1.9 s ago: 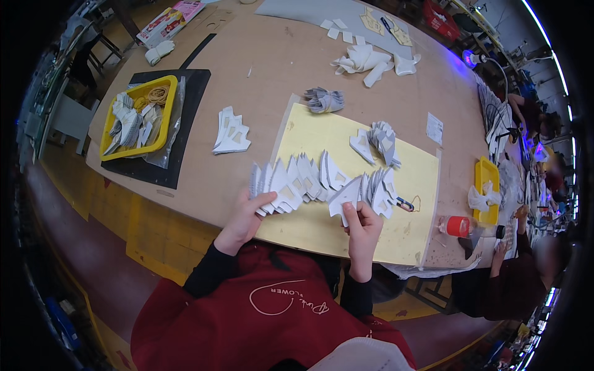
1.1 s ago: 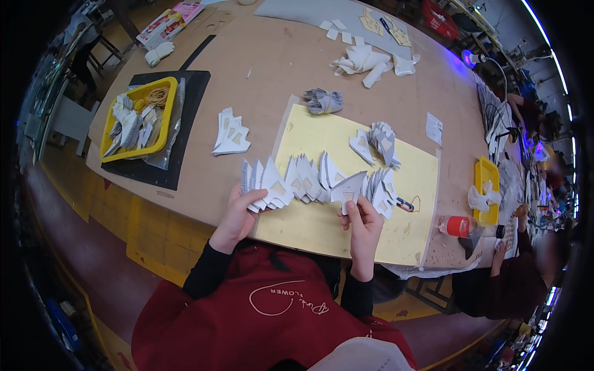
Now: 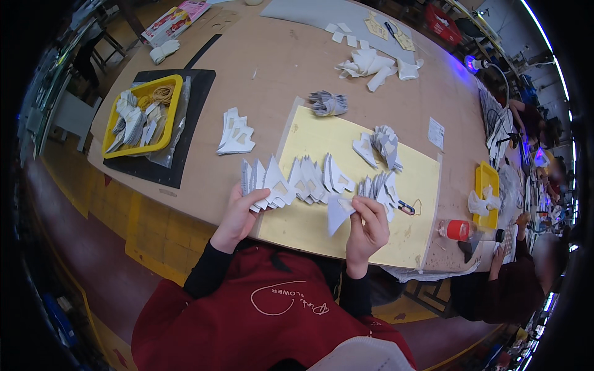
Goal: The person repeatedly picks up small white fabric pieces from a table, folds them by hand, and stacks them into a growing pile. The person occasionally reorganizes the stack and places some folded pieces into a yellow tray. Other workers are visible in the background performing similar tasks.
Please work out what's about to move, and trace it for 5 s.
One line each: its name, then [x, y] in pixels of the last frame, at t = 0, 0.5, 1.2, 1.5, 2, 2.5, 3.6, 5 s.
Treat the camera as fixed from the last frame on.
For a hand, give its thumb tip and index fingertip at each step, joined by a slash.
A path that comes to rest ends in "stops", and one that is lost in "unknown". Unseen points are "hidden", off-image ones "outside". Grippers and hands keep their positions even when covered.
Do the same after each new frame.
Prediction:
fanned stack of white and grey fabric pieces: [267, 185] [260, 181] [244, 176] [256, 178] [314, 204] [300, 198] [272, 184] [274, 183]
single white cut-out fabric piece: [339, 211] [310, 177] [302, 178] [300, 182] hidden hidden hidden hidden
left hand: [265, 190]/[264, 175] [259, 187]/[257, 174] [245, 180]/[242, 169] [254, 182]/[249, 170] [314, 213]/[311, 196] [298, 208]/[300, 191] [273, 188]/[277, 176] [277, 192]/[273, 177]
right hand: [349, 205]/[353, 199] [317, 189]/[320, 183] [305, 186]/[316, 179] [309, 188]/[314, 187] [397, 212]/[401, 208] [367, 200]/[369, 193] [347, 201]/[346, 198] [328, 189]/[333, 185]

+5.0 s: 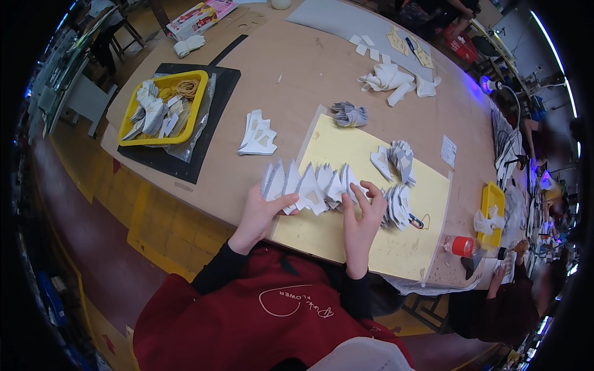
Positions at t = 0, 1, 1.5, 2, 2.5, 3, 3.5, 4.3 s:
fanned stack of white and grey fabric pieces: [292, 187] [316, 195] [313, 196] [310, 195] [287, 183] [299, 189] [314, 198] [315, 197]
left hand: [295, 196]/[291, 182] [313, 207]/[316, 192] [308, 197]/[310, 186] [307, 197]/[308, 185] [287, 185]/[287, 172] [303, 197]/[301, 176] [310, 206]/[311, 184] [310, 206]/[308, 183]
right hand: [344, 198]/[349, 194] [345, 207]/[348, 201] [331, 210]/[333, 208] [329, 209]/[331, 207] [347, 205]/[348, 205] [343, 202]/[349, 197] [334, 210]/[339, 207] [338, 209]/[342, 207]

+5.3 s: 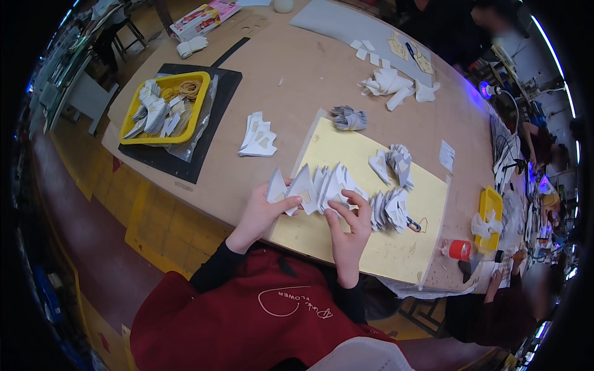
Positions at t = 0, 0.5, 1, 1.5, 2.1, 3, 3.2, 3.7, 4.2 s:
fanned stack of white and grey fabric pieces: [291, 190] [338, 196] [359, 198] [339, 194] [324, 194] [336, 195] [344, 202] stops
bundle of grey and white fabric pieces: [400, 164] [400, 164] [400, 164] [400, 164] [400, 164] [400, 164] [401, 162] [387, 151] [347, 139]
left hand: [299, 199]/[295, 185] [289, 194]/[300, 189] [318, 205]/[313, 171] [311, 214]/[305, 174] [305, 220]/[307, 176] [305, 211]/[299, 174] [303, 204]/[296, 173] [341, 166]/[342, 145] [347, 144]/[346, 131]
right hand: [326, 213]/[331, 204] [422, 217]/[419, 219] [356, 202]/[363, 181] [371, 198]/[384, 181] [315, 206]/[336, 177] [357, 201]/[364, 183] [404, 177]/[416, 159] [381, 169]/[398, 136] [356, 152]/[362, 136]

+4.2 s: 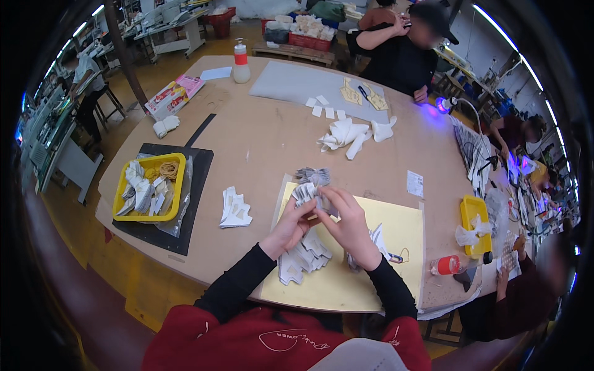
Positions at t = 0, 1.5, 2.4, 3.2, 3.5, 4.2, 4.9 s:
bundle of grey and white fabric pieces: [312, 198] [310, 201] [316, 216] [320, 239] [320, 237] [324, 248] [315, 202]
tan rubber band: hidden hidden hidden [355, 204] [349, 206] [372, 186] hidden
left hand: [313, 203]/[312, 191] [315, 205]/[306, 182] [319, 217]/[319, 196] [320, 236]/[335, 221] [322, 235]/[336, 220] [325, 260]/[345, 235] [310, 202]/[313, 192]
right hand: [320, 210]/[322, 194] [369, 190]/[366, 191] [330, 218]/[330, 213] [362, 185]/[359, 188] [356, 190]/[357, 191] [376, 183]/[365, 186] [330, 208]/[333, 195]

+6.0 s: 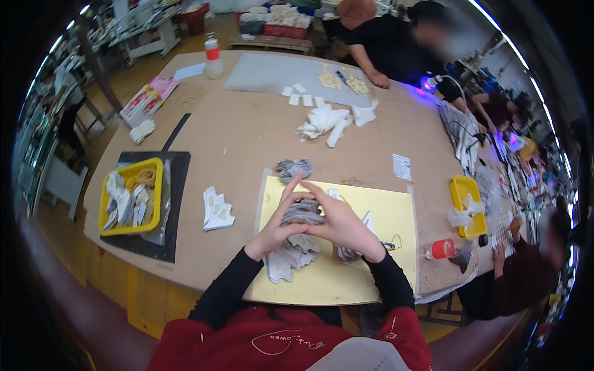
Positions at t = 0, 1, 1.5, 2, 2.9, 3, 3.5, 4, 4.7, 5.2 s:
fanned stack of white and grey fabric pieces: [291, 257] [291, 257] [291, 257] [291, 257] [291, 257] [291, 257] [283, 249] [286, 247] [281, 252] [276, 252]
bundle of grey and white fabric pieces: [303, 212] [399, 141] [403, 116] [404, 109] [396, 112] stops
left hand: [306, 228]/[311, 193] [292, 216]/[296, 205] [265, 217]/[268, 210] [268, 227]/[270, 217] [272, 199]/[276, 195] [271, 191]/[275, 186] [263, 218]/[265, 209] [268, 240]/[264, 224] [256, 247]/[253, 229] [273, 257]/[258, 237]
right hand: [305, 227]/[304, 184] [397, 127]/[398, 129] [396, 114]/[411, 125] [409, 116]/[421, 115] [376, 213]/[367, 193] [377, 291]/[357, 269] [302, 245]/[310, 226] [300, 240]/[304, 219] [295, 259]/[301, 243] [281, 267]/[288, 242]

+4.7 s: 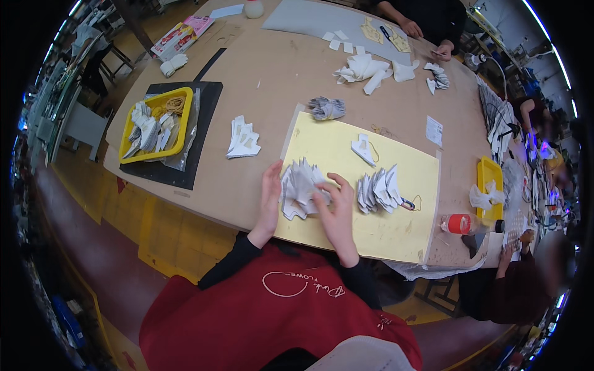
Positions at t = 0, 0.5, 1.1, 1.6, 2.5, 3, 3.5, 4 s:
fanned stack of white and grey fabric pieces: [303, 189] [297, 189] [312, 195] [312, 193] [312, 164] [304, 171] stops
small stack of white fabric pieces: [363, 149] [363, 149] [363, 149] [363, 149] [363, 149] [363, 149] [363, 149] [386, 121]
left hand: [278, 179]/[277, 162] [293, 194]/[282, 171] [301, 205]/[309, 179] [310, 199]/[311, 176] [314, 180]/[311, 144] [251, 149]/[246, 132] [264, 158]/[265, 152] [226, 149]/[228, 145]
right hand: [315, 198]/[324, 183] [299, 205]/[310, 180] [315, 202]/[325, 170] [306, 200]/[329, 171] [349, 194]/[350, 179] [308, 222]/[301, 213] [345, 213]/[337, 198] [377, 150]/[379, 137]

